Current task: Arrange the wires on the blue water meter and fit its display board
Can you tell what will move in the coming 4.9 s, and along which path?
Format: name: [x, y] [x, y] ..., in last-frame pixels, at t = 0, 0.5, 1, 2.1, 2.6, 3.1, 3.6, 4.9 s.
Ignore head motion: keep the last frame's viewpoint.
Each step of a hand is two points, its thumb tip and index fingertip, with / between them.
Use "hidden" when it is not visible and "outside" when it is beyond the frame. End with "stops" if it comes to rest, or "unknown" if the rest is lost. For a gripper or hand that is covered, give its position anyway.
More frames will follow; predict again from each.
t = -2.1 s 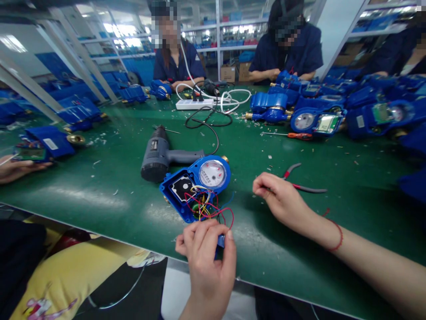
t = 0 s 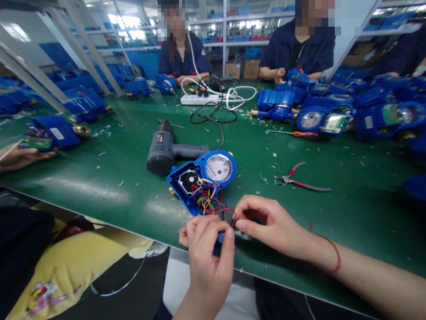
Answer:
display board in blue housing: [219, 241] [218, 243] [220, 241] [206, 241] [206, 241] [206, 241] [206, 241] [215, 239]
bunch of coloured wires: [214, 204] [214, 204] [213, 205] [211, 206] [210, 207] [207, 208] [208, 207] [210, 199]
left hand: [226, 231]/[231, 235] [227, 232]/[234, 238] [229, 229]/[234, 233] [222, 231]/[225, 234] [201, 235]/[204, 238] [203, 238]/[204, 247] [202, 239]/[200, 248] [205, 203]/[205, 207]
right hand: [235, 221]/[238, 224] [247, 200]/[251, 211] [234, 223]/[237, 229] [233, 237]/[231, 245] [250, 190]/[256, 207] [218, 240]/[218, 246] [248, 180]/[253, 195] [222, 226]/[227, 233]

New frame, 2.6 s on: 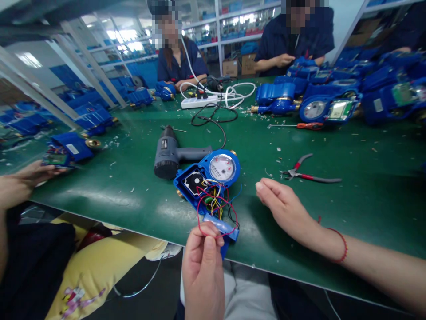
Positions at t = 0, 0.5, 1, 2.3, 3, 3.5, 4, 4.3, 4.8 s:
left hand: [211, 233]/[214, 236] [213, 237]/[214, 245] [212, 237]/[210, 246] [212, 203]/[212, 207] [209, 218]/[213, 223] [205, 218]/[209, 223] [220, 224]/[225, 230] [218, 226]/[225, 231] [222, 229]/[228, 233]
right hand: [255, 187]/[262, 203] [227, 237]/[228, 243] [252, 178]/[258, 192] [230, 224]/[235, 230] [243, 206]/[246, 206] [231, 221]/[228, 225] [232, 226]/[235, 234] [232, 221]/[230, 227] [240, 198]/[240, 207]

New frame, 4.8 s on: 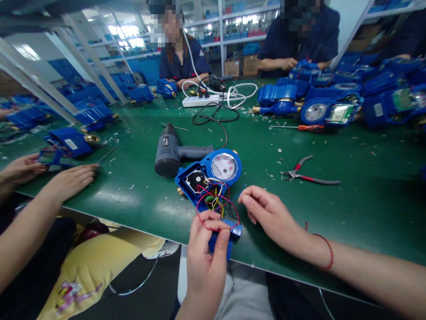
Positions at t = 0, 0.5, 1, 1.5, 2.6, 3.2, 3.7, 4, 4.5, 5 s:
left hand: [223, 228]/[229, 231] [230, 216]/[229, 219] [217, 208]/[219, 215] [220, 207]/[217, 214] [224, 210]/[226, 219] [212, 219]/[216, 223] [197, 218]/[205, 217] [211, 216]/[212, 206] [207, 210]/[207, 219] [203, 211]/[203, 217]
right hand: [241, 197]/[241, 206] [232, 220]/[235, 228] [238, 202]/[244, 212] [233, 217]/[236, 227] [235, 205]/[239, 217] [248, 183]/[254, 193] [221, 191]/[228, 202] [216, 195]/[224, 213] [228, 180]/[234, 193] [237, 219]/[228, 221]

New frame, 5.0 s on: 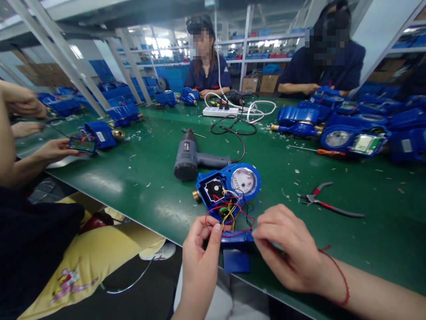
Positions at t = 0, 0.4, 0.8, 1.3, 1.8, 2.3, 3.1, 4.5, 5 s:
display board in blue housing: [236, 246] [234, 249] [237, 250] [243, 253] [262, 224] [272, 216] [277, 213] [265, 242] [272, 236]
bunch of coloured wires: [230, 216] [226, 213] [226, 214] [232, 215] [230, 199] [240, 211] [239, 204] [232, 220] [234, 220]
left hand: [221, 222]/[219, 227] [223, 232]/[220, 228] [226, 235]/[221, 230] [235, 247]/[230, 243] [232, 232]/[237, 220] [239, 236]/[242, 228] [221, 223]/[215, 225] [250, 257]/[251, 224] [254, 242]/[253, 226]
right hand: [258, 237]/[252, 237] [238, 233]/[232, 235] [238, 221]/[239, 232] [256, 267]/[248, 259] [274, 242]/[270, 233] [289, 206]/[273, 203] [284, 202]/[271, 202] outside/[258, 298] [271, 233]/[267, 224]

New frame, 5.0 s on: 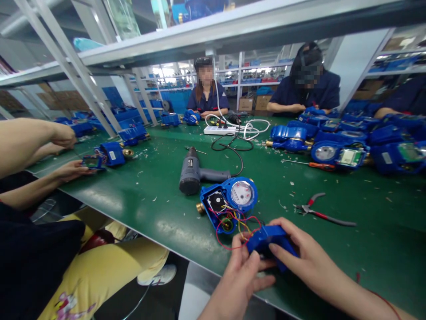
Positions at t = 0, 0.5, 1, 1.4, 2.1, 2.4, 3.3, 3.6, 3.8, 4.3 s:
display board in blue housing: [270, 244] [267, 242] [274, 228] [279, 229] [277, 234] [276, 234] [275, 237] [275, 234] [275, 225] [265, 239]
left hand: [253, 248]/[253, 236] [221, 226]/[223, 217] [215, 231]/[224, 231] [212, 248]/[217, 249] [245, 248]/[245, 244] [226, 244]/[233, 242] [257, 242]/[256, 250] [227, 235]/[228, 243] [221, 230]/[225, 236] [219, 218]/[231, 196]
right hand: [268, 241]/[265, 233] [276, 278]/[263, 250] [268, 244]/[272, 210] [273, 243]/[279, 210] [270, 252]/[278, 213] [270, 253]/[277, 213] [272, 259]/[271, 216] [276, 254]/[272, 216] [274, 243]/[272, 208] [272, 259]/[257, 219]

